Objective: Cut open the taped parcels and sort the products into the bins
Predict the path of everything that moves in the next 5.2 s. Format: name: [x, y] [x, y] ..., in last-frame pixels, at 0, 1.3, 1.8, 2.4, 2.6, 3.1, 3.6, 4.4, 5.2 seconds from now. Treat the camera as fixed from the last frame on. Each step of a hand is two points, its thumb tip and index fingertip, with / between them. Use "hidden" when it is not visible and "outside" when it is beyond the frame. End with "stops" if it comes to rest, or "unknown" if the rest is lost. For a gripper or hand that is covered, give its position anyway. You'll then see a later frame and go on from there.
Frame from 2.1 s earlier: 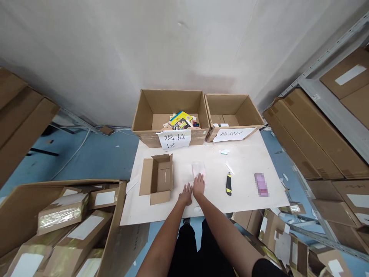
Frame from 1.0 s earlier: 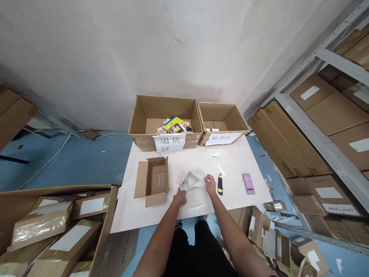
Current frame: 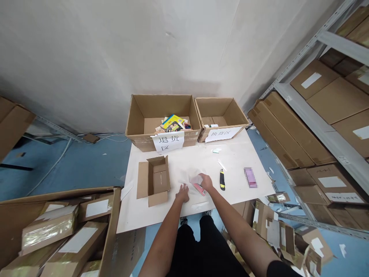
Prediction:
pink picture booklet: [199, 189] [201, 183] [200, 171] [220, 148] [221, 142] [229, 141] [217, 140] [186, 117] [185, 123]
white foam wrapping sheet: [194, 185] [196, 176] stops
left hand: [187, 200]/[188, 187] [201, 190]/[200, 189] [197, 176]/[195, 172] [220, 158]/[213, 146] [236, 158]/[226, 143] [249, 159]/[236, 145] [247, 156]/[231, 141] [180, 118]/[177, 112] [184, 169]/[184, 165]
right hand: [201, 180]/[198, 176] [207, 185]/[205, 180] [205, 174]/[204, 168] [233, 164]/[230, 148] [238, 162]/[234, 147] [261, 161]/[253, 148] [251, 153]/[246, 140] [198, 118]/[198, 111] [214, 154]/[214, 148]

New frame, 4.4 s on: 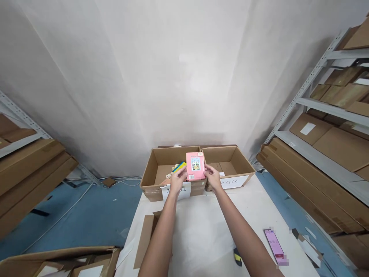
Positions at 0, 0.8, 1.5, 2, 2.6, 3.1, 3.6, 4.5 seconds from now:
white foam wrapping sheet: [199, 242] [199, 242] [199, 242] [219, 232] [176, 208] [174, 242] [190, 215] outside
small open cardboard box: [150, 235] [150, 235] [150, 235] [150, 235] [164, 245] [170, 257] [189, 226] outside
left hand: [188, 172]/[187, 166] [192, 226]/[192, 219] [207, 269]/[203, 255] [228, 259]/[234, 252] [163, 276]/[164, 262] outside [183, 258]/[188, 254] outside
right hand: [204, 171]/[205, 164] [224, 207]/[223, 199] [243, 245]/[238, 233] [227, 240]/[225, 239] [172, 237]/[167, 233] outside/[159, 273] [195, 262]/[189, 244] outside

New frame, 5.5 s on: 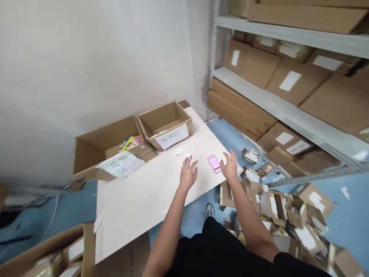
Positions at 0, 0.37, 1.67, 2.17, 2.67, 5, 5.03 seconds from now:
small taped parcel with white label: hidden hidden outside outside outside [157, 177] [158, 177]
left hand: [196, 168]/[198, 162] [129, 209]/[128, 198] outside outside outside [152, 183]/[153, 169] [153, 183]/[154, 168]
right hand: [222, 161]/[222, 153] [150, 186]/[145, 177] outside outside outside [176, 188]/[177, 176] [177, 188]/[178, 176]

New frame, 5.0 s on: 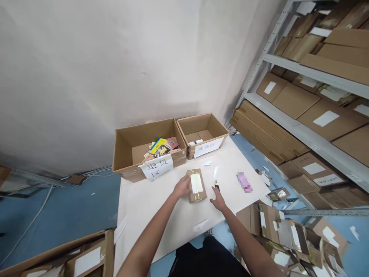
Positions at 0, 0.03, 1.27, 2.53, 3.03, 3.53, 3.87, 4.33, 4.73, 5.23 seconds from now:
small taped parcel with white label: [196, 185] [196, 185] [201, 190] [201, 190] [203, 189] [181, 198] [175, 200] stops
black and yellow utility knife: [217, 186] [218, 186] hidden [207, 195] [223, 195] [199, 183] [209, 193] [202, 199] [202, 203] [199, 202]
left hand: [192, 191]/[191, 176] [192, 191]/[192, 175] [205, 199]/[192, 184] [201, 200]/[193, 182] [203, 199]/[199, 183] [188, 203]/[180, 194] [190, 205]/[186, 189] [192, 202]/[187, 189] [192, 202]/[187, 190] [182, 197]/[177, 188]

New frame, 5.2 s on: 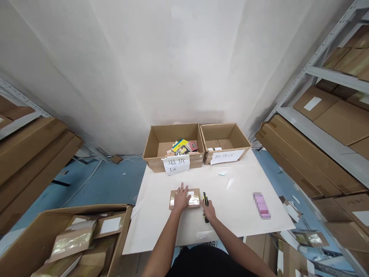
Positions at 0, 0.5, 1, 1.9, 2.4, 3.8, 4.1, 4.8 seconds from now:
small taped parcel with white label: [185, 199] [192, 196] [185, 196] [184, 194] hidden [182, 194] [184, 193] [181, 189]
black and yellow utility knife: [205, 206] [204, 177] [203, 184] [205, 200] [202, 190] [200, 204] [194, 207] [196, 205]
left hand: [190, 197]/[188, 187] [179, 205]/[181, 193] [185, 205]/[185, 192] [187, 200]/[187, 189] unknown
right hand: [202, 200]/[205, 204] [199, 179]/[203, 178] [196, 190]/[202, 187] [201, 192]/[203, 197] [200, 189]/[202, 193] [200, 193]/[200, 199] [193, 195]/[193, 200] [194, 195]/[196, 201]

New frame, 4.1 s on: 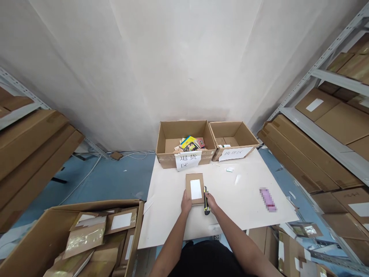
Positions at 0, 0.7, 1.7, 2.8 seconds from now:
black and yellow utility knife: [206, 201] [210, 199] [199, 185] [218, 188]
left hand: [189, 198]/[185, 187] [191, 189]/[187, 175] [197, 193]/[192, 179] [201, 191]/[200, 182]
right hand: [206, 189]/[205, 195] [208, 189]/[209, 195] [199, 192]/[201, 188] [217, 182]/[216, 188]

